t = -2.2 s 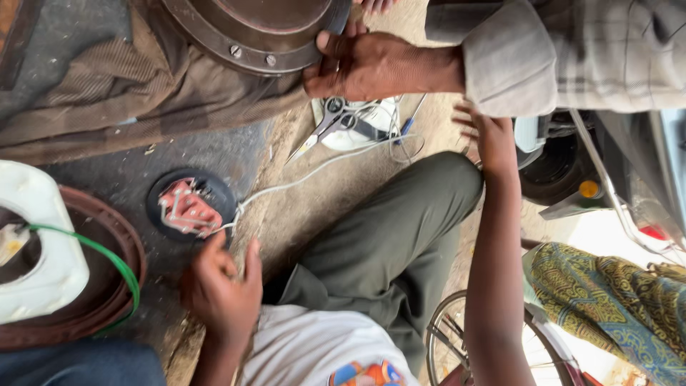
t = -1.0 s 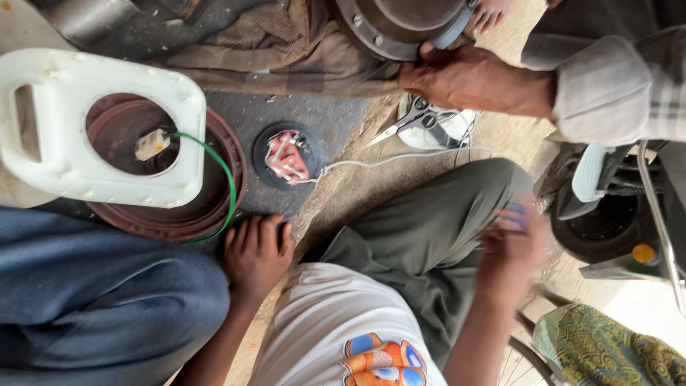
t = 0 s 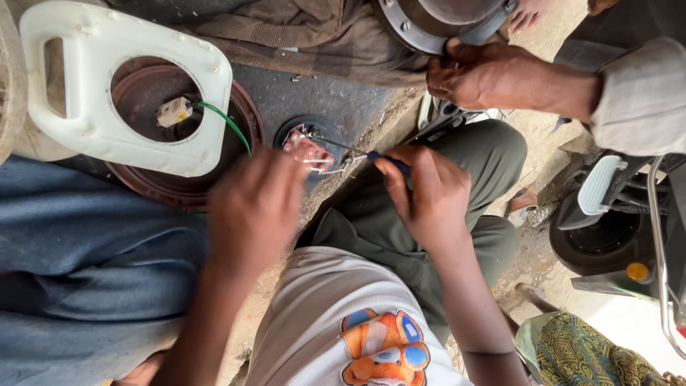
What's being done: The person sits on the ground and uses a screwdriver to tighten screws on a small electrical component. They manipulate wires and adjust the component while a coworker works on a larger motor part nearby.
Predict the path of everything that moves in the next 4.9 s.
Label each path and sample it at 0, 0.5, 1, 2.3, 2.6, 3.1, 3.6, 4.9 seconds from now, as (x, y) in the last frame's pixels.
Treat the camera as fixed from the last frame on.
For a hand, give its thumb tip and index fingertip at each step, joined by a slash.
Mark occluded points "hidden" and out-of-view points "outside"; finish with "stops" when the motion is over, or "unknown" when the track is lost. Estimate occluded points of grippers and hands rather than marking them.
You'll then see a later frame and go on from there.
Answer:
blue-handled screwdriver: (368, 154) (364, 143) (354, 146) (358, 127) (356, 125) (353, 126) (347, 128) (308, 136)
left hand: (300, 174)/(292, 173) (301, 178)/(282, 166) (303, 176)/(282, 164) (302, 181)/(283, 170) (303, 181)/(284, 171) (305, 180)/(286, 171) (305, 179)/(286, 168) (303, 181)/(286, 165)
right hand: (379, 164)/(396, 157) (377, 150)/(384, 143) (368, 151)/(375, 144) (365, 119)/(373, 113) (367, 120)/(373, 113) (356, 118)/(373, 117) (347, 120)/(368, 122) (322, 141)/(305, 123)

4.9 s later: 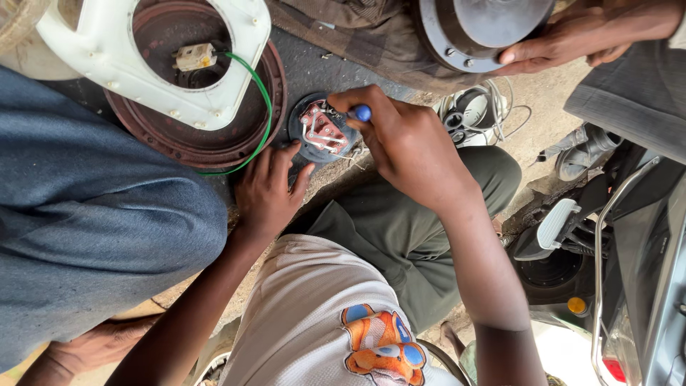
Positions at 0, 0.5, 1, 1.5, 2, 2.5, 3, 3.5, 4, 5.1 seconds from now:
blue-handled screwdriver: (352, 113) (352, 113) (353, 122) (334, 111) (379, 115) (376, 113) (387, 114) (382, 108) stops
round grey electrical component with pink terminal block: (324, 128) (320, 126) (319, 128) (314, 131) (316, 117) (317, 117) (320, 111) (317, 109) (317, 113) (312, 112)
left hand: (311, 165)/(295, 145) (311, 155)/(289, 145) (310, 157)/(290, 145) (299, 168)/(284, 143) (308, 132)/(306, 123) (314, 110)/(314, 99) (312, 108)/(308, 105) (319, 113)/(310, 110) (314, 111)/(316, 90) (312, 114)/(316, 87)
right hand: (360, 121)/(350, 99) (359, 124)/(354, 103) (366, 133)/(350, 112) (352, 118)/(340, 95) (382, 119)/(388, 107) (376, 118)/(383, 105) (385, 120)/(393, 108) (384, 113)/(391, 100) (383, 113)/(391, 100) (376, 116)/(387, 102)

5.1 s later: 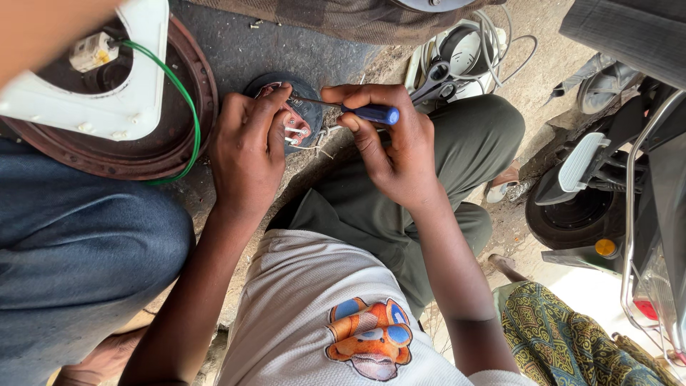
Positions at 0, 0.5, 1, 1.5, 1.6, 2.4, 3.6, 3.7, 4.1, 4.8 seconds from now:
blue-handled screwdriver: (348, 108) (287, 86) (252, 53) hidden hidden hidden hidden hidden hidden hidden
round grey electrical component with pink terminal block: (284, 113) (278, 113) (287, 110) (277, 117) (283, 119) (271, 89) (269, 109) (269, 112) (270, 107) (265, 105)
left hand: (284, 115)/(285, 86) (274, 105)/(270, 87) (276, 77)/(272, 77) (266, 79)/(261, 80) (272, 80)/(262, 84) (281, 81)/(262, 58) (254, 70)/(246, 69) (257, 74)/(247, 73) (265, 68)/(253, 91) (251, 70)/(245, 79)
right hand: (347, 115)/(357, 100) (289, 108)/(290, 80) (276, 70)/(261, 35) (257, 58)/(253, 34) (271, 72)/(260, 40) (287, 78)/(270, 55) (259, 62)/(226, 26) (269, 67)/(226, 33) (274, 73)/(256, 58) (299, 70)/(296, 63)

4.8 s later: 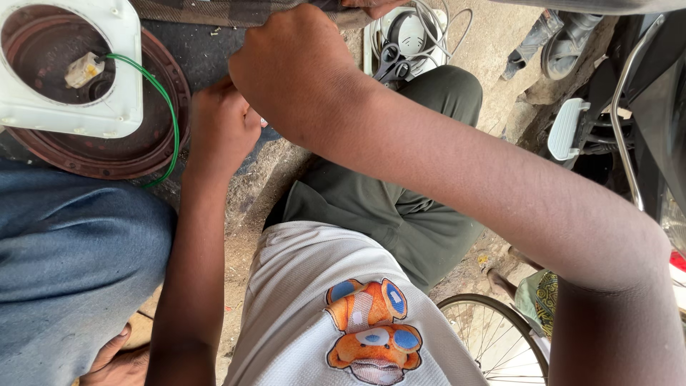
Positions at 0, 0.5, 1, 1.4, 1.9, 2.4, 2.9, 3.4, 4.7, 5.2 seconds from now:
blue-handled screwdriver: hidden hidden hidden hidden hidden (363, 163) (350, 152) (359, 123) hidden hidden
round grey electrical component with pink terminal block: (267, 129) (268, 111) (259, 122) (245, 116) (260, 127) (268, 136) (304, 157) (389, 148) stops
left hand: (254, 100)/(249, 107) (269, 112)/(245, 86) (321, 151)/(239, 111) (279, 140)/(240, 106) (281, 142)/(252, 109) (277, 151)/(258, 134) (291, 166)/(268, 154) (329, 170)/(303, 127) (350, 135)/(317, 100) (353, 133)/(324, 98)
right hand: (292, 93)/(289, 87) (299, 82)/(298, 71) (315, 105)/(317, 102) (306, 100)/(319, 100) (317, 116)/(325, 108) (367, 173)/(377, 173) (356, 158)/(356, 150) (375, 140)/(378, 133) (497, 160)/(490, 155) (463, 134)/(466, 135)

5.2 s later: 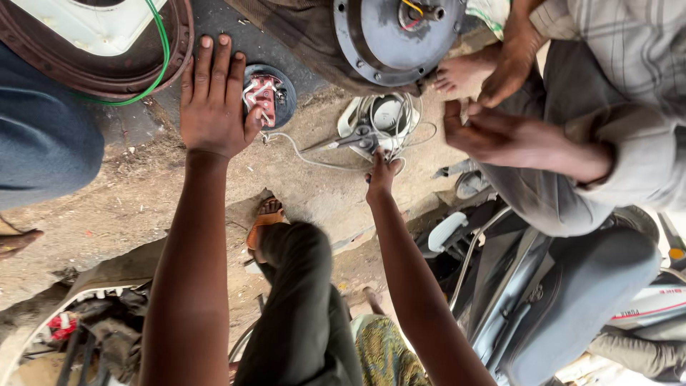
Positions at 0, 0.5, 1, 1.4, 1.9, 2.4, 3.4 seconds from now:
grey-handled scissors: (345, 142) (345, 142) (345, 142) (345, 142) (336, 139) (354, 148) (290, 18)
round grey electrical component with pink terminal block: (265, 98) (265, 98) (265, 98) (265, 98) (265, 98) (265, 98) (220, 93)
left hand: (256, 95)/(237, 51) (256, 93)/(233, 52) (256, 90)/(233, 52) (252, 85)/(231, 45) (258, 88)/(234, 45) (241, 80)/(222, 34) (248, 82)/(221, 42)
right hand: (383, 147)/(387, 149) (386, 146)/(392, 150) (387, 148)/(387, 144) (405, 157)/(398, 154) (346, 134)/(350, 113) (359, 153)/(371, 153) (324, 116)/(319, 105)

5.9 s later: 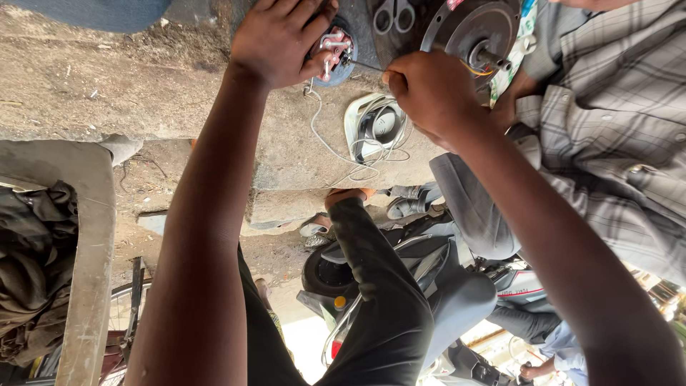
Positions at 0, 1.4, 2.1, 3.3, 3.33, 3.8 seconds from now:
blue-handled screwdriver: (381, 71) (356, 84) (334, 94) (338, 86) (336, 86) (328, 86)
round grey electrical component with pink terminal block: (332, 51) (330, 44) (309, 62) (306, 57) (306, 58) (297, 57)
left hand: (327, 49)/(321, 4) (315, 52)/(303, 34) (308, 61)/(316, 13) (304, 57)/(309, 5) (304, 57)/(309, 5) (299, 57)/(301, 3)
right hand: (387, 76)/(392, 79) (374, 110)/(374, 94) (352, 130)/(349, 98) (351, 98)/(351, 102) (352, 99)/(354, 101) (349, 106)/(352, 102)

